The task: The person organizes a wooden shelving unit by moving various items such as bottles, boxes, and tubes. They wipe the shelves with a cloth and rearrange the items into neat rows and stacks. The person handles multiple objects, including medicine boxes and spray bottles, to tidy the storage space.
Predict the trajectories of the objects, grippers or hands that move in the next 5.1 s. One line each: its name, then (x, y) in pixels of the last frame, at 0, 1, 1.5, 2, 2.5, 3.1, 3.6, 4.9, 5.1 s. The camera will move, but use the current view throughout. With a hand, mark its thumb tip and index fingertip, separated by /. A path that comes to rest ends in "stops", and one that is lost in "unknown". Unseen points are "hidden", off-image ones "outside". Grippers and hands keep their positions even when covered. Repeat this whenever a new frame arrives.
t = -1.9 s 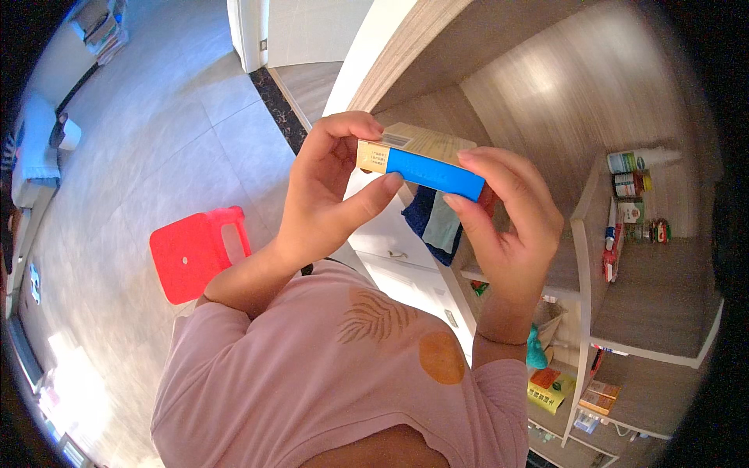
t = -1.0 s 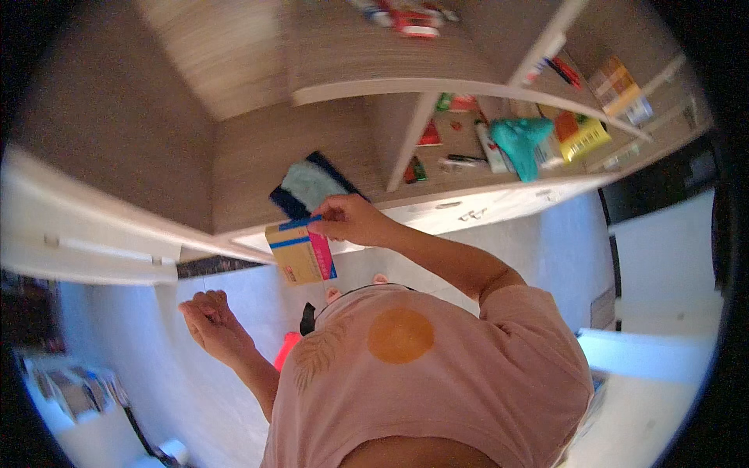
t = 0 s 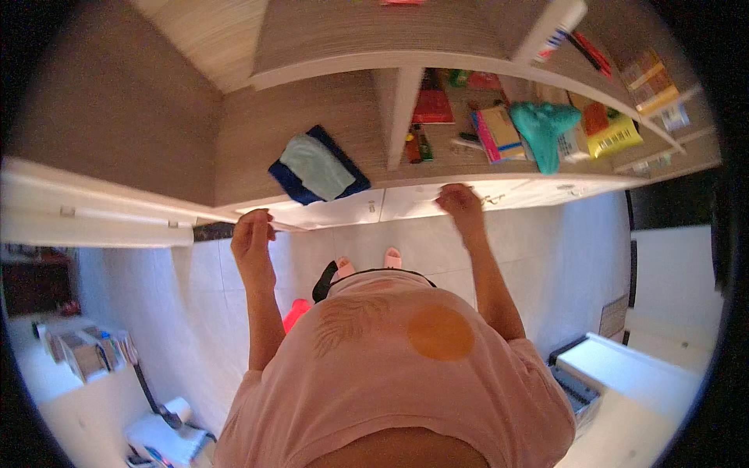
light green cloth: (316, 166) (362, 190) (343, 155) (353, 153) (323, 131) (353, 88) (244, 105) (382, 245) (378, 242)
dark blue cloth: (323, 171) (318, 167) (271, 232) (261, 279) (247, 269) (252, 293) (251, 312) (291, 158) (295, 158)
left hand: (261, 215)/(264, 210) (323, 184)/(327, 187) (253, 255)/(264, 228) (252, 296)/(258, 275) (236, 288)/(244, 270) (247, 308)/(251, 297) (253, 327)/(251, 319) (294, 156)/(293, 132) (302, 147)/(302, 123)
right hand: (438, 194)/(438, 188) (374, 173)/(377, 155) (365, 161)/(367, 136) (333, 161)/(346, 140) (297, 158)/(309, 133) (331, 89)/(345, 74) (233, 112)/(233, 102) (397, 225)/(378, 221) (396, 214)/(375, 211)

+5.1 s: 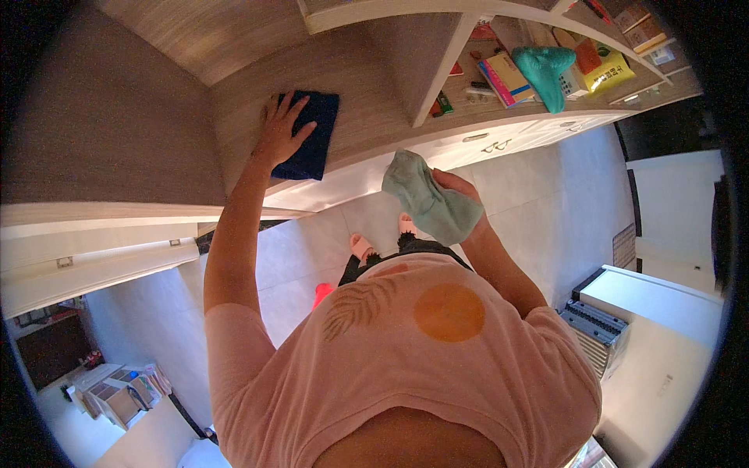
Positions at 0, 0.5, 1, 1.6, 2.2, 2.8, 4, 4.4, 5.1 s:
light green cloth: (429, 199) (460, 192) (479, 186) (434, 192) (423, 219) (531, 255) (608, 167) (616, 108) (630, 105)
dark blue cloth: (304, 135) (363, 118) (318, 50) (233, 96) (244, 159) (423, 275) (593, 172) (617, 164) (665, 152)
left hand: (313, 121)/(307, 96) (390, 121)/(375, 93) (380, 57)/(371, 39) (255, 77)/(231, 80) (260, 149)/(245, 132) (365, 246)/(389, 222) (535, 178)/(532, 159) (570, 164)/(560, 159) (610, 157)/(604, 143)
right hand: (438, 168)/(416, 168) (467, 174)/(445, 172) (486, 170)/(465, 170) (446, 171)/(427, 177) (425, 193)/(412, 195) (516, 228)/(500, 231) (598, 160)/(587, 151) (605, 109)/(603, 97) (622, 158)/(613, 145)

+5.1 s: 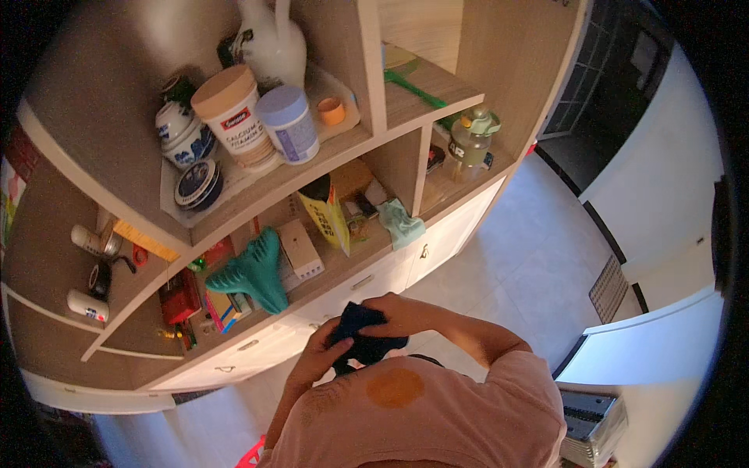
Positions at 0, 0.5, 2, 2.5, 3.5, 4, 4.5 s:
light green cloth: (399, 221) (399, 221) (430, 258) (476, 296) (428, 91) (454, 99) (454, 99)
dark blue cloth: (365, 333) (473, 237) (381, 297) (394, 224) (375, 233) stops
left hand: (348, 342)/(348, 319) (337, 333)/(339, 325) (381, 291)/(378, 276) (381, 227)/(361, 202) (322, 382)/(315, 366) (263, 413)/(257, 399) (240, 421)/(235, 408)
right hand: (365, 337)/(359, 318) (472, 218)/(466, 209) (443, 246)/(434, 243) (486, 277)/(477, 275) (395, 116)/(384, 98) (108, 314)/(93, 285) (94, 309)/(93, 279)

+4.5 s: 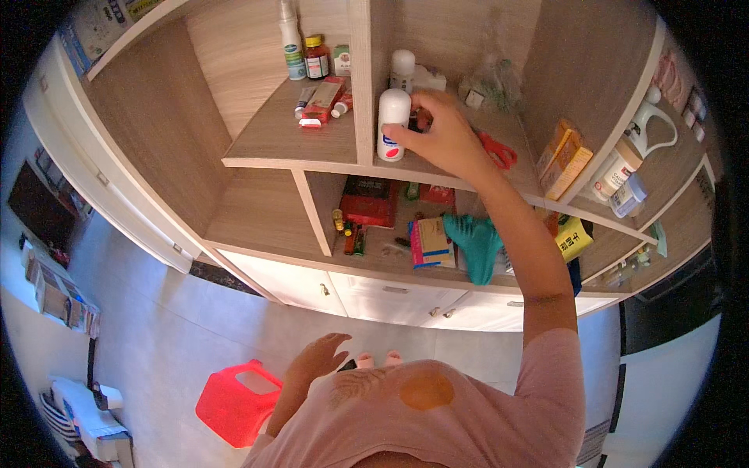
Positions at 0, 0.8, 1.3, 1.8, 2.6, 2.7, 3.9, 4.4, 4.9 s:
small white bottle with blue and red label: (392, 124) (366, 266) (301, 258) (230, 193) (267, 115) stops
white spray can with black lettering: (403, 70) (403, 70) (414, 71) (458, 50) (400, 104) (384, 99) outside outside outside
left hand: (347, 352)/(348, 336) (382, 293)/(369, 253) (314, 284)/(310, 250) (249, 217)/(234, 182) (251, 137)/(240, 104) (255, 145)/(244, 104) outside outside (79, 68)/(74, 57)
right hand: (388, 133)/(405, 110) (415, 76)/(426, 53) (400, 85)/(412, 66) (453, 46)/(471, 35) (390, 132)/(407, 71) (372, 130)/(388, 67) outside (357, 44)/(360, 39) (222, 91)/(217, 88)

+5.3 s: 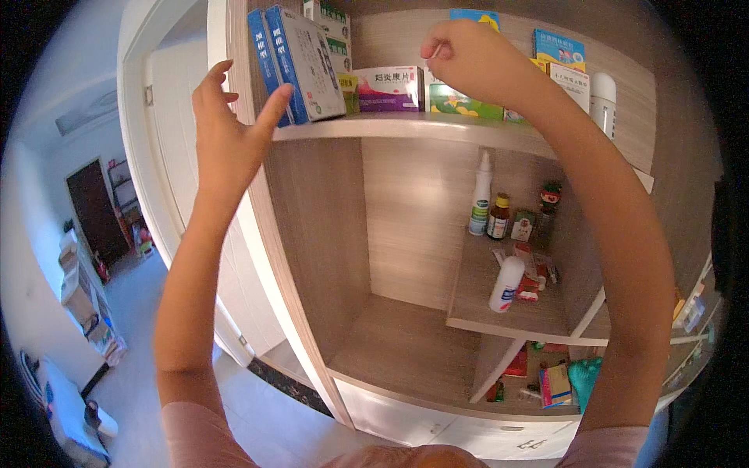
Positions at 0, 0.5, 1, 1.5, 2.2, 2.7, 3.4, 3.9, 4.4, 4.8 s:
pair of large blue and white medicine boxes: (295, 67) (299, 69) (241, 76) (280, 73) (293, 74) (295, 71) (279, 63) (278, 65) (292, 75) (278, 69)
pair of purple, pink and white medicine boxes: (387, 90) (387, 90) (387, 90) (383, 90) (385, 84) (384, 89) (381, 81) (469, 83) (491, 94) (491, 94)
left hand: (286, 91)/(230, 61) (308, 59)/(276, 11) (237, 55)/(210, 15) (277, 57)/(270, 12) (300, 62)/(285, 18) (306, 56)/(292, 13) (327, 102)/(328, 80) (330, 102)/(324, 81) (305, 56)/(276, 33) (273, 66)/(225, 39)
right hand: (434, 60)/(434, 51) (382, 56)/(385, 50) (383, 53)/(388, 43) (393, 84)/(412, 77) (390, 73)/(395, 72) (387, 85)/(394, 81) (359, 79)/(374, 76) (477, 73)/(488, 70) (372, 49)/(376, 39) (292, 65)/(300, 56)

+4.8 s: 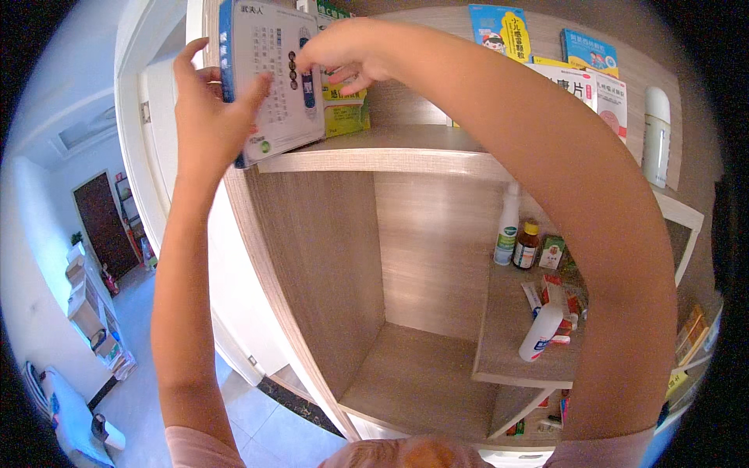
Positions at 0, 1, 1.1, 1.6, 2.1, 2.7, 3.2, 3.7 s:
pair of large blue and white medicine boxes: (272, 80) hidden hidden (673, 324) (669, 325) hidden hidden (656, 345)
green and white medicine box: (328, 13) (322, 21) (321, 20) (344, 24) (371, 26) (378, 29) (391, 49) (440, 137)
green and white medicine box: (337, 59) (334, 61) (334, 61) (356, 61) (380, 62) (389, 65) (417, 66) (417, 66)
yellow-green medicine box: (345, 109) (333, 112) (332, 110) (354, 108) (382, 105) (390, 105) (400, 102) (400, 102)
left hand: (260, 77)/(200, 46) (321, 71)/(305, 54) (317, 72)/(305, 57) (328, 89)/(318, 70) (342, 93)/(336, 87) (355, 96)/(347, 95) (372, 78)/(372, 43) (426, 112)/(457, 80)

